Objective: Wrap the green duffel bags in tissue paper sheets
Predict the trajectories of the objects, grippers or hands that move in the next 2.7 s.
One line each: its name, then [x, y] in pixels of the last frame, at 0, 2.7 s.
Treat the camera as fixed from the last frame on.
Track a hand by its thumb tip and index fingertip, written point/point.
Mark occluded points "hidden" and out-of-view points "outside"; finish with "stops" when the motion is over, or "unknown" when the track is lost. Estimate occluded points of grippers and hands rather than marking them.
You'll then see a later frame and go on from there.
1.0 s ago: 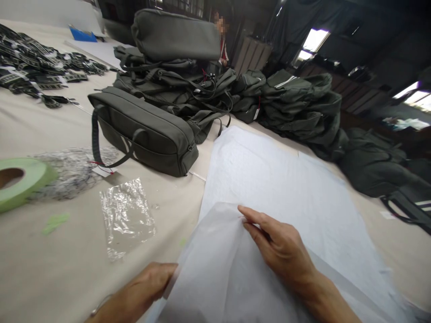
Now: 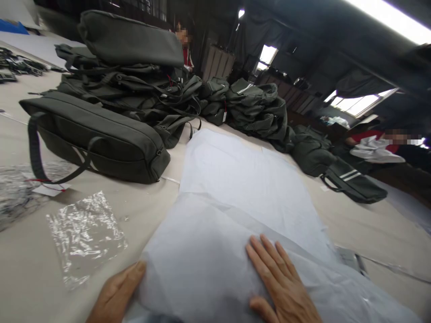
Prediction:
duffel bag wrapped in white tissue: [209, 269] [277, 304]
left hand: [143, 268]/[147, 268] [260, 273]/[254, 254]

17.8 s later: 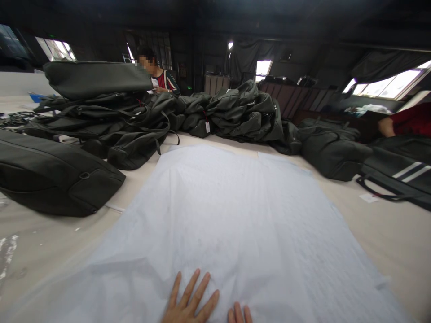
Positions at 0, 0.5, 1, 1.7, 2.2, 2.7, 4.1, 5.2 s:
white tissue paper sheet: [182, 247] [182, 248] [184, 249] [184, 251] [185, 251] [186, 251] [187, 254] [181, 258]
left hand: [210, 317]/[219, 294] outside/[219, 294] [209, 311]/[220, 293] [228, 292]/[227, 266] [237, 284]/[236, 255] [231, 289]/[238, 258] [235, 283]/[235, 244] [226, 275]/[235, 243]

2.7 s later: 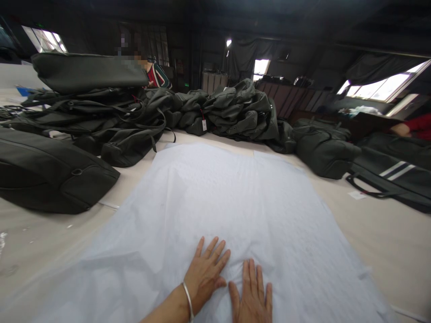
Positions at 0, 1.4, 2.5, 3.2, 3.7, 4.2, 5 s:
white tissue paper sheet: [181, 247] [181, 248] [174, 251] [180, 246] [180, 268] [170, 273] [170, 268]
left hand: [224, 283]/[231, 253] [228, 276]/[229, 240] [220, 269]/[229, 238] [220, 262]/[228, 234] [222, 273]/[230, 236] [229, 280]/[231, 235] unknown
right hand: [232, 283]/[245, 263] [232, 285]/[248, 268] outside outside unknown

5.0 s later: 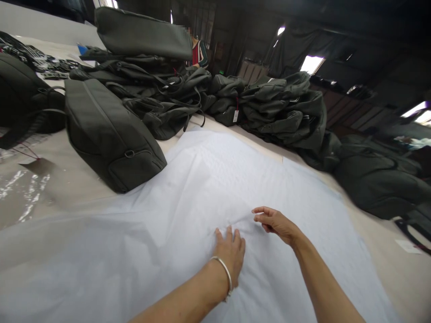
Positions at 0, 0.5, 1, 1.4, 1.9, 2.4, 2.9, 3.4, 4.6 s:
white tissue paper sheet: [179, 250] [180, 247] [182, 247] [192, 253] stops
small piece of clear tape: hidden hidden hidden hidden [281, 273] [282, 273] [279, 279] [292, 242] [275, 213]
right hand: [255, 216]/[254, 212] [269, 221]/[269, 207] [276, 250]/[271, 228] [280, 274]/[274, 240] [302, 309]/[287, 275] [311, 291]/[289, 248] [281, 267]/[281, 274] [304, 245]/[295, 242] [270, 225]/[280, 215]

